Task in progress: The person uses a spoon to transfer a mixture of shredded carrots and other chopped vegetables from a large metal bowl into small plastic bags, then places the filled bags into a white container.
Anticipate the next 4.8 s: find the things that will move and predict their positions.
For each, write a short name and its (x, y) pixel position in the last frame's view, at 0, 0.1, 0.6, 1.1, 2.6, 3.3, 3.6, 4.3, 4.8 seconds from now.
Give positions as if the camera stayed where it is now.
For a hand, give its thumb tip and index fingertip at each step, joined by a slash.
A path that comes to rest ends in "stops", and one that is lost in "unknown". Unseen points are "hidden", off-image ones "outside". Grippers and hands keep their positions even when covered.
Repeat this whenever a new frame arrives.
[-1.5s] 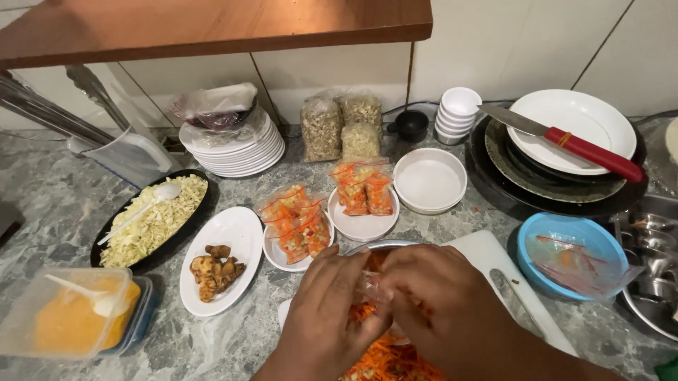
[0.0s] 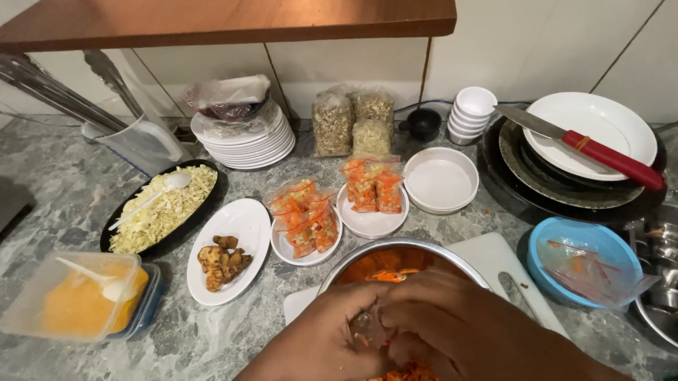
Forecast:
small clear plastic zip bag: (369, 326) (372, 319) (380, 325) (382, 316) (381, 308) (378, 304) (378, 306) (376, 295) (365, 284)
left hand: (389, 354)/(410, 329) (408, 356)/(410, 309) (384, 348)/(406, 325) (395, 341)/(399, 289) (379, 302)/(395, 277) (379, 299)/(393, 277) (395, 325)/(394, 274) (405, 324)/(390, 267) (395, 313)/(379, 247)
right hand: (396, 345)/(385, 323) (408, 342)/(386, 315) (398, 343)/(405, 348) (398, 353)/(404, 340) (388, 342)/(381, 309) (400, 338)/(379, 325) (396, 358)/(381, 326) (452, 370)/(444, 341) (431, 325)/(447, 324)

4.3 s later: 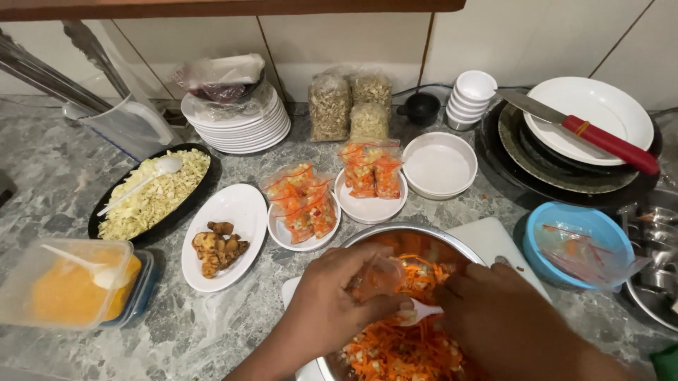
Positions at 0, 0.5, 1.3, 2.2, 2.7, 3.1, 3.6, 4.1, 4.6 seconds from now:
small clear plastic zip bag: (377, 277) (367, 266) (362, 256) (365, 258) (368, 261) (367, 261) (369, 263) (377, 276) (371, 280)
white plastic spoon: (417, 312) (408, 307) (404, 348) (391, 302) (385, 303) (402, 305) (420, 301) (447, 271) (388, 270)
left hand: (407, 305)/(391, 250) (398, 295)/(382, 229) (389, 276)/(371, 229) (393, 282)/(377, 231) (395, 284)/(380, 233) (397, 285)/(381, 231) (395, 287)/(379, 233) (396, 300)/(387, 240) (398, 295)/(378, 238)
right hand: (449, 350)/(441, 322) (430, 306)/(445, 305) (440, 344)/(446, 343) (441, 323)/(424, 303) (431, 313)/(417, 311) (445, 318)/(445, 323) (454, 297)/(482, 299) (505, 265)/(508, 264) (439, 251)/(447, 286)

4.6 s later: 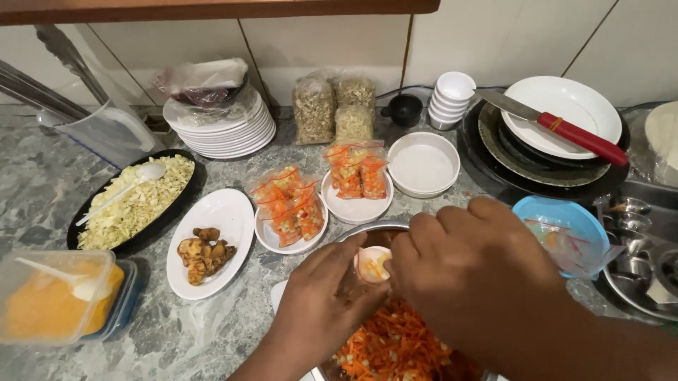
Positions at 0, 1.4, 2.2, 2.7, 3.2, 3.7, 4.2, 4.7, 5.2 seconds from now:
small clear plastic zip bag: (358, 277) (364, 291) (349, 252) (353, 253) (355, 254) (355, 253) (357, 255) (367, 268) (367, 278)
white plastic spoon: (374, 265) (374, 273) (397, 274) (406, 275) (414, 274) (410, 296) (422, 295) (435, 288) (407, 264)
left hand: (386, 290)/(364, 235) (395, 303)/(380, 248) (371, 271)/(354, 225) (376, 273)/(361, 227) (380, 273)/(362, 227) (379, 270)/(361, 226) (381, 273)/(361, 226) (391, 289)/(376, 233) (392, 297)/(380, 238)
right hand: (422, 244)/(431, 278) (426, 256)/(411, 246) (392, 286)/(387, 294) (455, 302)/(453, 306) (472, 285)/(462, 301) (450, 332)/(441, 321) (463, 292)/(476, 299) (484, 278)/(486, 294) (450, 256)/(453, 288)

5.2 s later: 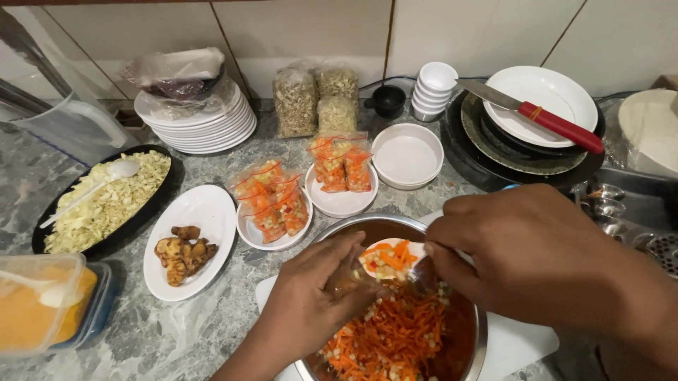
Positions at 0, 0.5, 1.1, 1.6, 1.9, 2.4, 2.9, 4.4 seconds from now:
white plastic spoon: (391, 258) (360, 260) (353, 259) (355, 256) (355, 253) (359, 257) (360, 256) (374, 323)
left hand: (376, 292)/(363, 233) (373, 291)/(360, 235) (366, 284)/(354, 233) (360, 277)/(352, 233) (369, 287)/(354, 232) (373, 292)/(361, 239) (371, 291)/(364, 240) (370, 307)/(348, 223)
right hand: (433, 249)/(437, 281) (396, 258)/(396, 264) (377, 242)/(387, 255) (349, 253)/(406, 252) (398, 245)/(411, 266) (346, 269)/(411, 250) (349, 255)/(405, 252) (380, 290)/(372, 293)

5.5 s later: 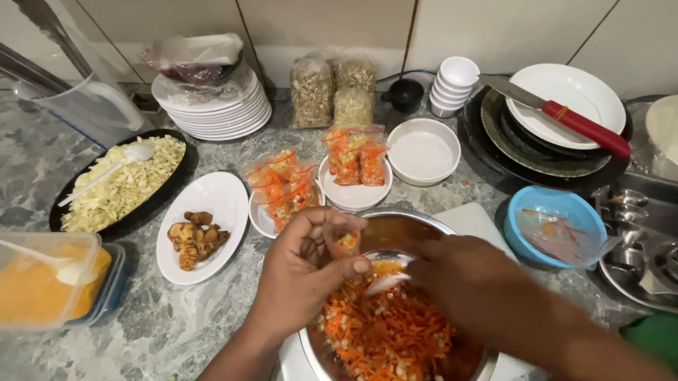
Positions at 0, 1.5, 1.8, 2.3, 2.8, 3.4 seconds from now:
white plastic spoon: (386, 284) (372, 306) (401, 256) (382, 286) (403, 278) (420, 268)
left hand: (368, 263)/(349, 224) (375, 257)/(363, 222) stops
right hand: (416, 285)/(416, 282) (442, 345)/(396, 302) (444, 267)/(443, 270) (410, 281)/(420, 294) (430, 276)/(421, 281) (454, 256)/(446, 278)

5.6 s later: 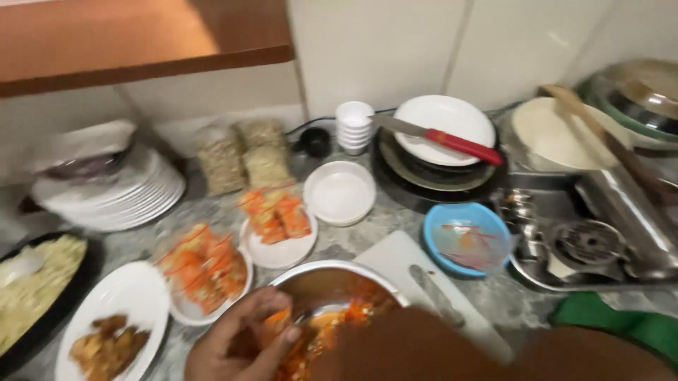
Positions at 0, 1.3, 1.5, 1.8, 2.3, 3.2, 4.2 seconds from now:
small clear plastic zip bag: (273, 321) (260, 313) (257, 310) (256, 313) (256, 314) (261, 313) (261, 316)
white plastic spoon: hidden (299, 352) outside outside outside outside (329, 345)
left hand: (295, 329)/(273, 295) (281, 322)/(267, 288) (278, 321)/(266, 291) (279, 323)/(263, 287) stops
right hand: (370, 364)/(384, 370) (343, 339)/(308, 337) outside outside outside outside/(412, 380) (375, 340)/(350, 343)

